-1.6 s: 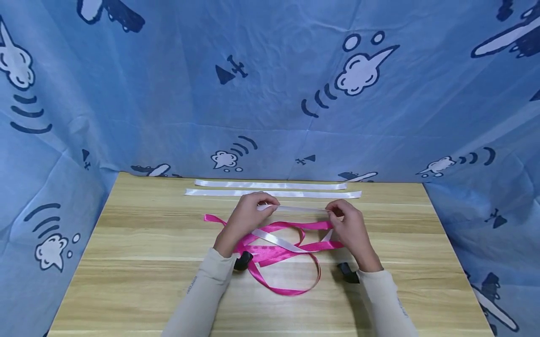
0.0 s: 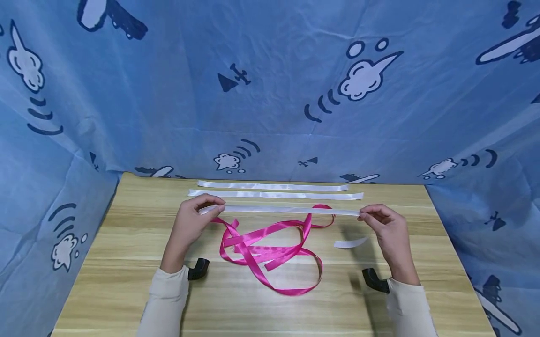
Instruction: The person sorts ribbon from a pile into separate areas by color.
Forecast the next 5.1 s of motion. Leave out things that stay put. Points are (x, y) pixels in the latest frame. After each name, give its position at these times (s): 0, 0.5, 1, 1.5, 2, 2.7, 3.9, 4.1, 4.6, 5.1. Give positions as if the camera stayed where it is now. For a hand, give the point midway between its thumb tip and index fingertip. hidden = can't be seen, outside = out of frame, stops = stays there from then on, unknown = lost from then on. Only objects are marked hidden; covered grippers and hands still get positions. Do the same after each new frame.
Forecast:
white satin ribbon: (289, 210) (283, 214) (279, 216) (273, 220) (271, 221) (271, 222) (270, 215) (270, 211) (271, 204) (271, 199)
left hand: (233, 205) (214, 207) (197, 210) (184, 216) (175, 217) (172, 218) (174, 212) (176, 208) (185, 201) (190, 196)
right hand: (369, 211) (377, 214) (381, 216) (384, 218) (388, 221) (389, 221) (385, 212) (382, 209) (377, 204) (371, 200)

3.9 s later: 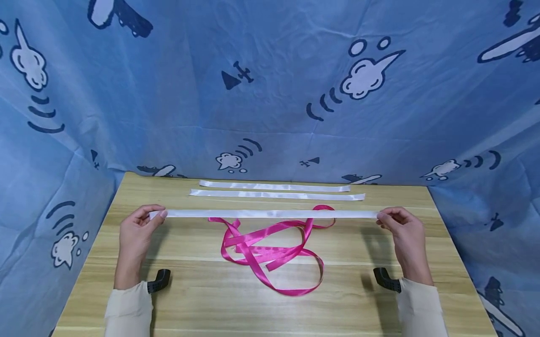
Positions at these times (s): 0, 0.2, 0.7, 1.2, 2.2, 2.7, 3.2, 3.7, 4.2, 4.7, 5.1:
white satin ribbon: (272, 214) (271, 211) (273, 204) (273, 199) (274, 204) stops
left hand: (176, 210) (178, 206) (187, 199) (192, 195) (201, 196) (200, 199) (201, 196) (201, 198) (201, 198) (198, 198) (192, 198)
right hand: (387, 212) (384, 210) (379, 204) (373, 201) (369, 207) (371, 209) (370, 206) (371, 208) (371, 206) (374, 206) (380, 208)

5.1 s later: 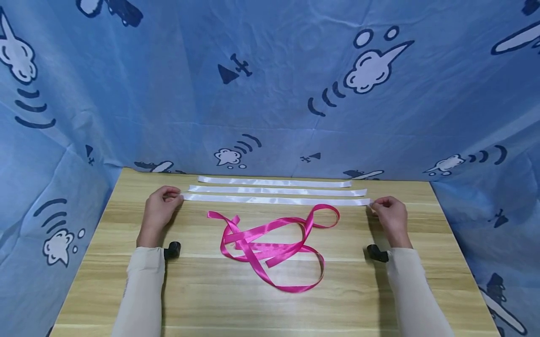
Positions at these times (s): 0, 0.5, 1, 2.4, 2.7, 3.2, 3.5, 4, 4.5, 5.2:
shorter pink satin ribbon: (291, 220) (291, 220) (291, 220) (291, 220) (291, 220) (320, 208) (321, 209) (322, 213) (324, 213) (320, 209)
left hand: (190, 194) (197, 189) (237, 190) (319, 210) (322, 211) (327, 214) (325, 215) (323, 218) (321, 214) (309, 210)
right hand: (381, 204) (386, 208) (375, 210) (352, 214) (348, 213) (343, 214) (344, 216) (345, 218) (351, 214) (353, 209)

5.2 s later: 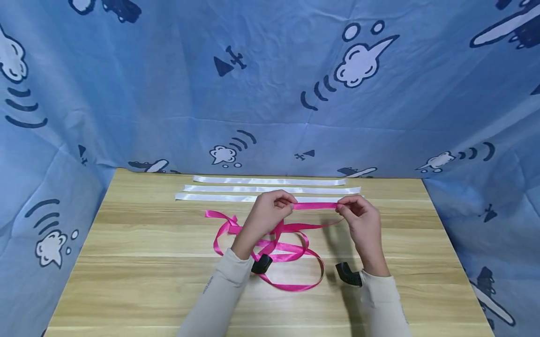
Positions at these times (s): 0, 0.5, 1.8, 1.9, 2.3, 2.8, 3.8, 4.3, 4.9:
shorter pink satin ribbon: (316, 206) (311, 201) (296, 211) (294, 211) (287, 209) (277, 209) (269, 213) stops
left hand: (304, 206) (289, 201) (237, 208) (231, 208) (212, 206) (188, 206) (156, 209) (147, 210) (147, 211)
right hand: (348, 204) (356, 199) (381, 209) (382, 209) (384, 207) (387, 205) (399, 208) (403, 210) (405, 213)

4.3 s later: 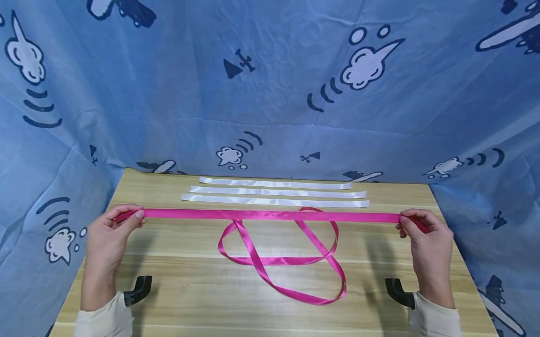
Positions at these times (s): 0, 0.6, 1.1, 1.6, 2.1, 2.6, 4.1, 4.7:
shorter pink satin ribbon: (273, 215) (273, 217) (272, 217) (271, 211) (270, 203) (271, 199) (272, 207) (271, 210)
left hand: (154, 209) (154, 210) (149, 210) (152, 205) (162, 197) (172, 192) (187, 198) (187, 203)
right hand: (410, 214) (412, 217) (412, 217) (409, 213) (400, 205) (391, 203) (382, 212) (381, 213)

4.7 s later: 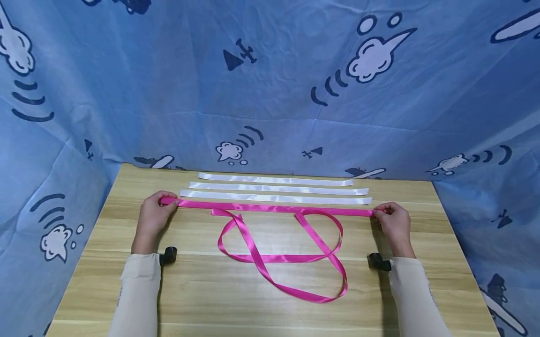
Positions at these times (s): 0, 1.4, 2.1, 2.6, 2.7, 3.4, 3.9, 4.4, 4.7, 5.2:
longer pink satin ribbon: (278, 258) (278, 258) (278, 258) (278, 258) (278, 258) (278, 258) (289, 258) (292, 259) (292, 262) (287, 261)
left hand: (186, 199) (167, 202) (208, 195) (257, 198) (267, 201) (313, 211) (318, 213) (320, 214) (322, 215) (318, 212)
right hand: (383, 211) (398, 211) (400, 216) (386, 225) (381, 226) (356, 229) (346, 229) (347, 231) stops

